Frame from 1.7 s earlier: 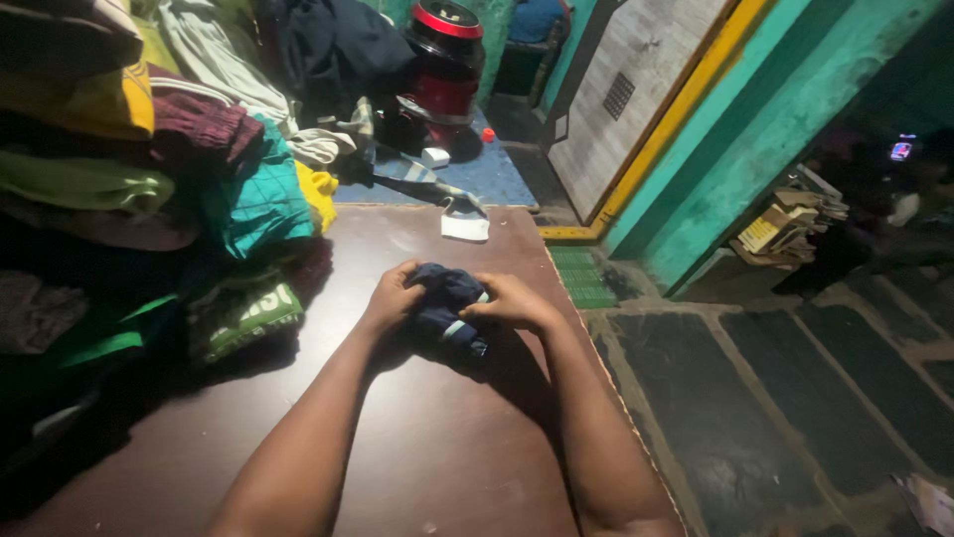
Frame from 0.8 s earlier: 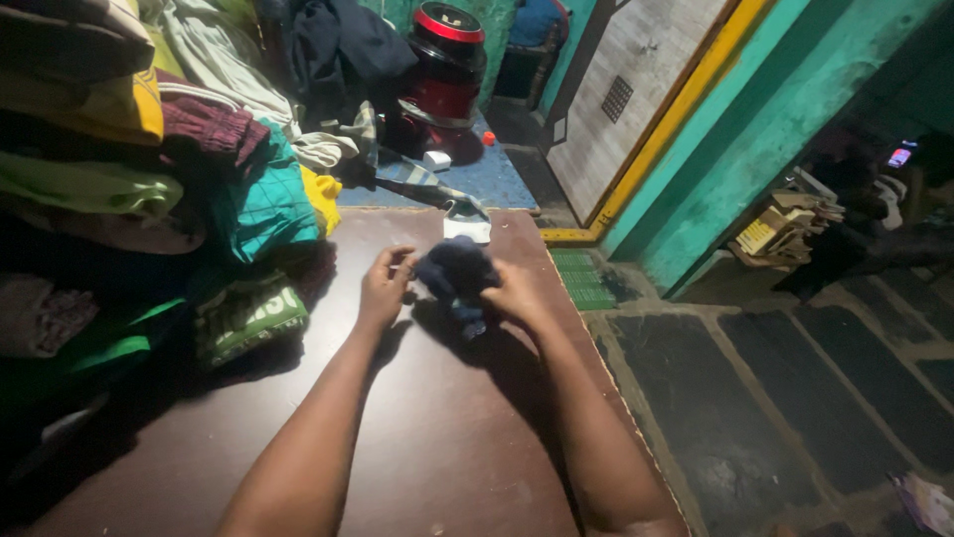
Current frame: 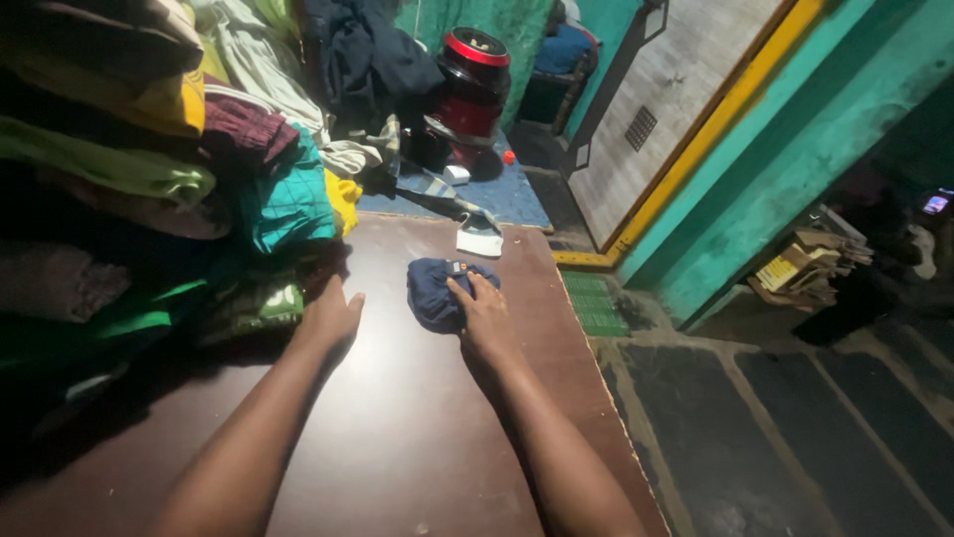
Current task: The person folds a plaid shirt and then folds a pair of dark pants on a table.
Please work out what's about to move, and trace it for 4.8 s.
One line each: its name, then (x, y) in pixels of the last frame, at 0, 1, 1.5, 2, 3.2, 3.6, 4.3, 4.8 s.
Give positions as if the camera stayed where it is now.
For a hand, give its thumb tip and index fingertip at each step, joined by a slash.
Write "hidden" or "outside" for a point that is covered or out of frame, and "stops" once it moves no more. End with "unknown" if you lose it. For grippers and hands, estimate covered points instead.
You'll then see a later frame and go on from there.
small folded navy garment: (444, 292) (337, 248) (340, 237) (347, 257) stops
blue plaid shirt: (437, 194) (437, 194) (437, 194) (433, 208) (412, 240) (391, 237) (447, 284) (463, 328)
left hand: (357, 298)/(331, 280) (359, 269)/(343, 244) (371, 295)/(359, 257) (372, 298)/(358, 258) (366, 303)/(363, 264) (416, 347)/(425, 338) (516, 432)/(544, 419) (410, 323)/(406, 287)
right hand: (466, 326)/(451, 281) (333, 276)/(330, 263) (384, 261)/(380, 252) (403, 237)/(405, 218) (465, 367)/(463, 372) (419, 416)/(417, 415) (480, 350)/(484, 336) (515, 336)/(512, 359)

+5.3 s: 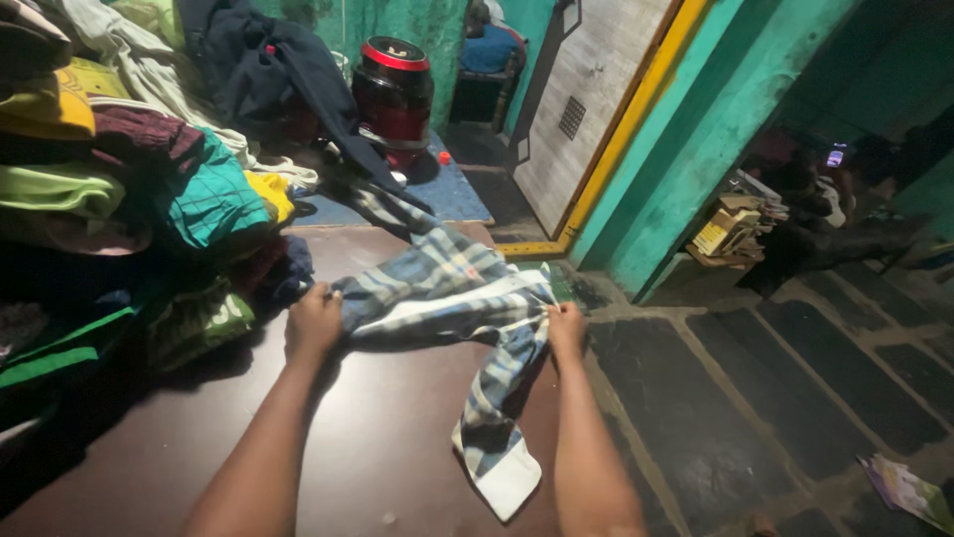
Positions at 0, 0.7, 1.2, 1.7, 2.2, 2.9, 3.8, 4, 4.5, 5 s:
blue plaid shirt: (444, 294) (409, 302) (404, 314) (480, 313) (491, 191) (433, 328) (414, 353) (420, 359) (398, 353) (405, 338)
orange and blue toothbrush: hidden hidden (433, 250) (433, 250) (433, 250) (433, 250) (433, 250) (433, 250) (425, 248) (390, 213)
left hand: (338, 293)/(332, 289) (323, 275)/(338, 266) (317, 279)/(335, 274) (450, 258)/(451, 250) (418, 154)/(427, 142) (311, 376)/(319, 344) (314, 380)/(331, 347) (315, 373)/(329, 334) (315, 367)/(328, 315) (312, 371)/(330, 319)
right hand: (549, 301)/(555, 304) (409, 346)/(404, 344) (454, 325)/(470, 292) (532, 296)/(530, 306) (554, 311)/(541, 317) (556, 283)/(553, 272) (486, 316)/(498, 277) (494, 321)/(497, 310) (488, 298)/(493, 286) (464, 223)/(465, 218)

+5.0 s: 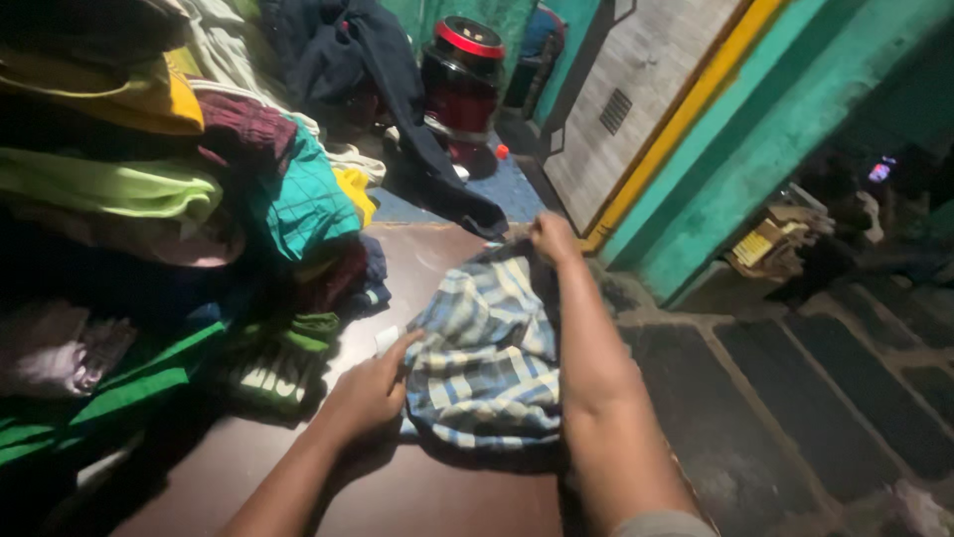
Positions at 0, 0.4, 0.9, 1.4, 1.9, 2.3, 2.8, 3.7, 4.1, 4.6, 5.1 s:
blue plaid shirt: (484, 354) (478, 346) (486, 343) (502, 354) (478, 344) (483, 285) (495, 296) (504, 334) (492, 335) (503, 324) (522, 325)
orange and blue toothbrush: (504, 224) (484, 195) (497, 204) stops
left hand: (398, 388)/(417, 333) (403, 382)/(418, 329) (404, 383)/(419, 333) (400, 393)/(424, 360) (403, 390)/(421, 352) (413, 376)/(418, 349) (407, 378)/(413, 348) (358, 353)/(373, 315) (367, 362)/(367, 367) (373, 370)/(378, 369) (418, 387)/(422, 378)
right hand: (532, 227)/(533, 221) (500, 223)/(499, 214) (497, 252)/(496, 220) (571, 337)/(583, 350) (494, 285)/(514, 269) (455, 235)/(471, 199) (528, 359)/(542, 353) (497, 476)/(501, 457) (503, 363)/(501, 352) (575, 333)/(591, 311) (481, 364)/(478, 323)

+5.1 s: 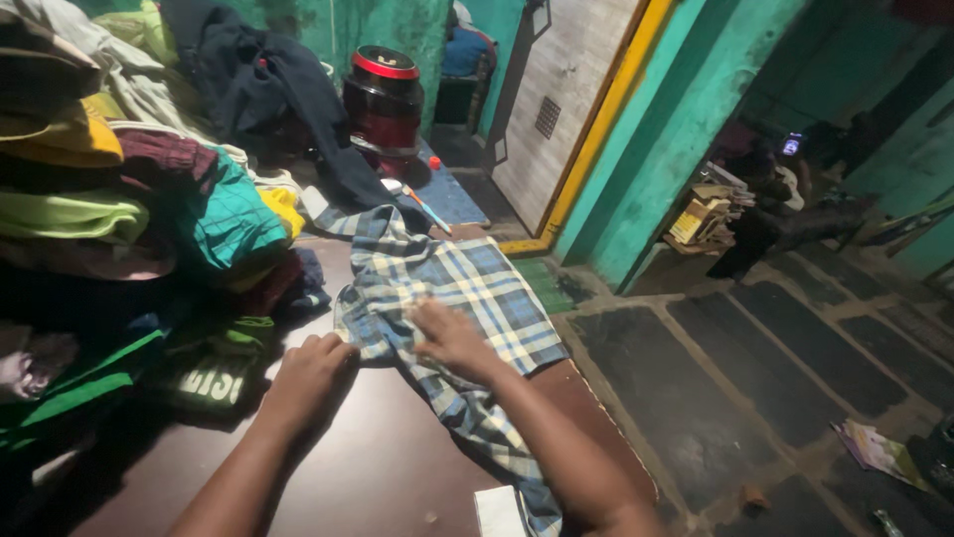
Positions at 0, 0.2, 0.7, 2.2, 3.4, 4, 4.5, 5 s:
blue plaid shirt: (447, 306) (448, 309) (452, 313) (464, 308) (469, 316) (467, 312) stops
left hand: (352, 368)/(356, 360) (342, 356)/(338, 327) (377, 357)/(359, 315) (366, 307)/(380, 307) (404, 343)/(405, 329) (393, 340)/(389, 331) (413, 346)/(419, 331) (404, 343)/(402, 331)
right hand: (418, 348)/(414, 313) (412, 352)/(405, 320) (411, 351)/(404, 320) (412, 340)/(418, 341) (425, 314)/(429, 325) (439, 311)/(437, 301) (423, 329)/(421, 311) (422, 337)/(427, 316)

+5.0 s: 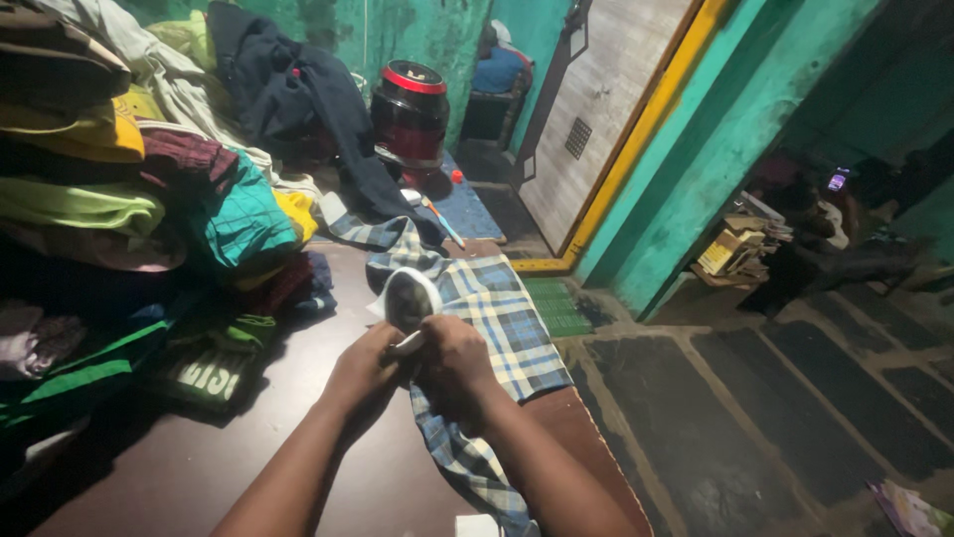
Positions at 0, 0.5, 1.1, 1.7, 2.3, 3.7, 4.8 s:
blue plaid shirt: (470, 325) (465, 329) (453, 327) (454, 333) (452, 351) (443, 342) (437, 338)
left hand: (402, 355)/(402, 343) (401, 352)/(372, 299) (352, 326)/(317, 288) (365, 327)/(373, 293) (375, 341)/(361, 348) (332, 308)/(323, 318) (348, 277)/(350, 270)
right hand: (420, 351)/(427, 330) (415, 349)/(418, 337) (399, 359)/(397, 333) (404, 376)/(415, 338) (422, 375)/(431, 354) (393, 359)/(403, 320) (379, 388)/(384, 341)

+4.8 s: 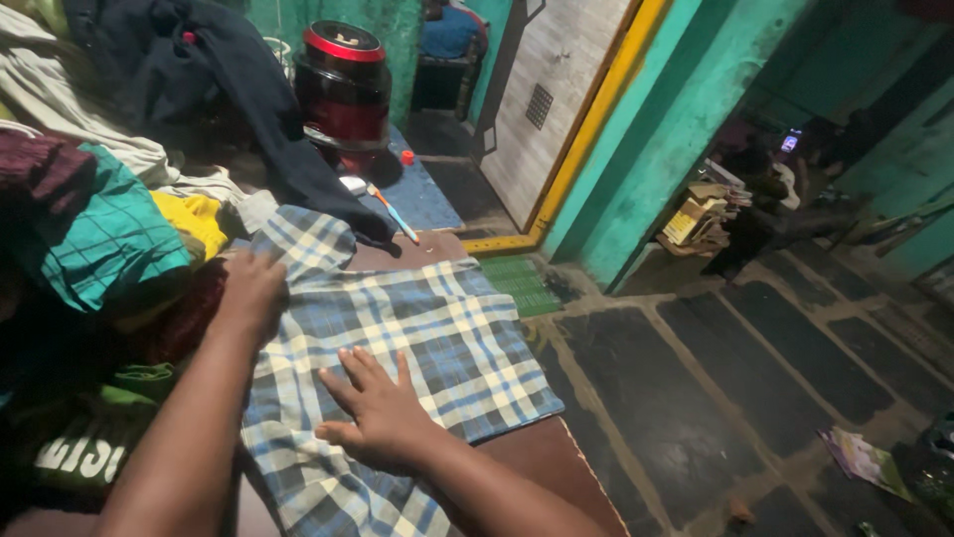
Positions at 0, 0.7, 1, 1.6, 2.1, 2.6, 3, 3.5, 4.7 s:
blue plaid shirt: (391, 358) (399, 357) (369, 365) (370, 371) (362, 382) (368, 369) (355, 373) (360, 369) (358, 377)
left hand: (281, 293)/(282, 286) (342, 346)/(338, 309) (365, 490)/(384, 427) (319, 527)/(360, 508) (317, 527)/(365, 503) (291, 481)/(324, 462) (287, 496)/(311, 452) (273, 481)/(292, 462) (269, 432)/(267, 416)
right hand: (320, 434)/(325, 372) (319, 432)/(332, 372) (408, 354)/(427, 316) (417, 398)/(423, 340) (528, 429)/(496, 392) (573, 390)/(551, 372) (525, 321)/(525, 316) (536, 356)/(539, 349) (462, 406)/(463, 406)

